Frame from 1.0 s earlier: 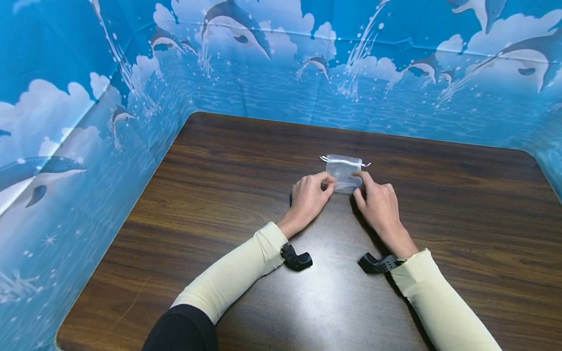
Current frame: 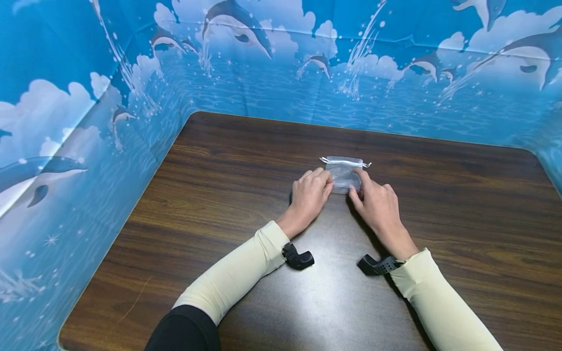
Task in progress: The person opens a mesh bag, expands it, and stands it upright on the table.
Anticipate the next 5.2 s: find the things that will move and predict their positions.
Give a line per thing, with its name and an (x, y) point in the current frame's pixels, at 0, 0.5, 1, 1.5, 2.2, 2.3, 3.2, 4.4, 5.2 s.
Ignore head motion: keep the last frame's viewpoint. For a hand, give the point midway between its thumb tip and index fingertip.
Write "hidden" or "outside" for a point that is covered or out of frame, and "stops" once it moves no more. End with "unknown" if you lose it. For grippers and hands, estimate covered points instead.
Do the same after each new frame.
right hand: (349, 178) (350, 183) (355, 184) (354, 185) (350, 191) (351, 190) (352, 189) (341, 189) (356, 188)

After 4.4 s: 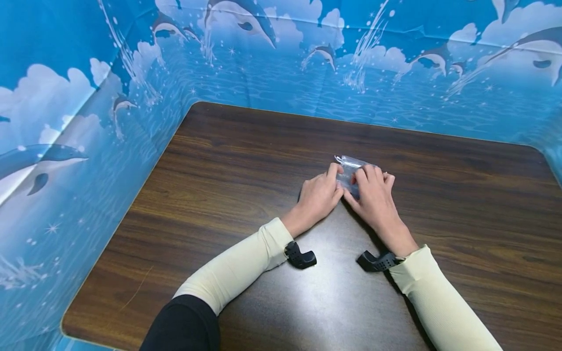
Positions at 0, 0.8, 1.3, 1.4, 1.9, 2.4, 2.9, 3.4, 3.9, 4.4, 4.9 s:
white mesh drawstring bag: (350, 175) (348, 170) (346, 172) (347, 170) (345, 172) (345, 171) (343, 169) (354, 161) (353, 164) (350, 166) (347, 176)
left hand: (333, 177) (326, 169) (324, 171) (325, 171) (327, 173) (320, 169) (322, 170) (329, 164) (338, 150) (336, 159) (337, 169)
right hand: (344, 184) (359, 183) (359, 185) (360, 186) (356, 189) (362, 177) (358, 176) (362, 168) (361, 170) (372, 156) (352, 176)

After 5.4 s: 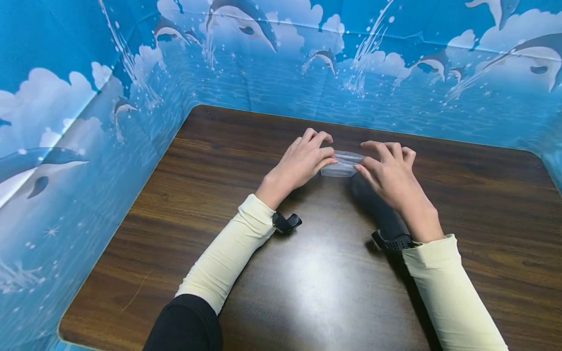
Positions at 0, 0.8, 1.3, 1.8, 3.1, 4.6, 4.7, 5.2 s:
left hand: (329, 161) (332, 173) (327, 164) (332, 162) (332, 151) (318, 135) (331, 144) (335, 168)
right hand: (353, 170) (351, 164) (353, 177) (349, 170) (360, 159) (382, 149) (373, 153) (354, 174)

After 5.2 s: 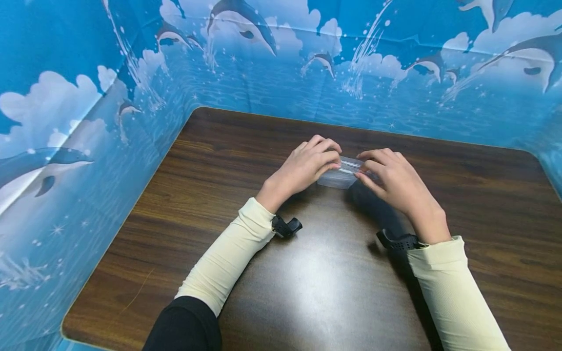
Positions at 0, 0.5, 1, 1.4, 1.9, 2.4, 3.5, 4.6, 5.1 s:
white mesh drawstring bag: (342, 174) (341, 186) (343, 192) (353, 164) (363, 149) (357, 135) (352, 144) (372, 166) (356, 162)
left hand: (334, 168) (331, 171) (329, 177) (334, 145) (330, 156) (325, 145) (324, 148) (347, 170) (341, 155)
right hand: (352, 174) (353, 185) (357, 191) (371, 166) (380, 156) (354, 159) (357, 160) (376, 148) (358, 153)

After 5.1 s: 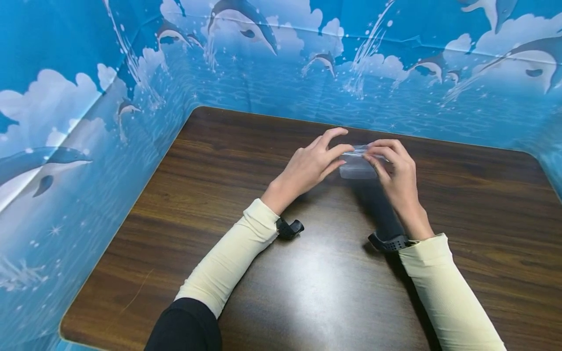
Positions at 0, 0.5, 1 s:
white mesh drawstring bag: (357, 163) (344, 160) (344, 165)
left hand: (343, 156) (330, 152) (332, 153)

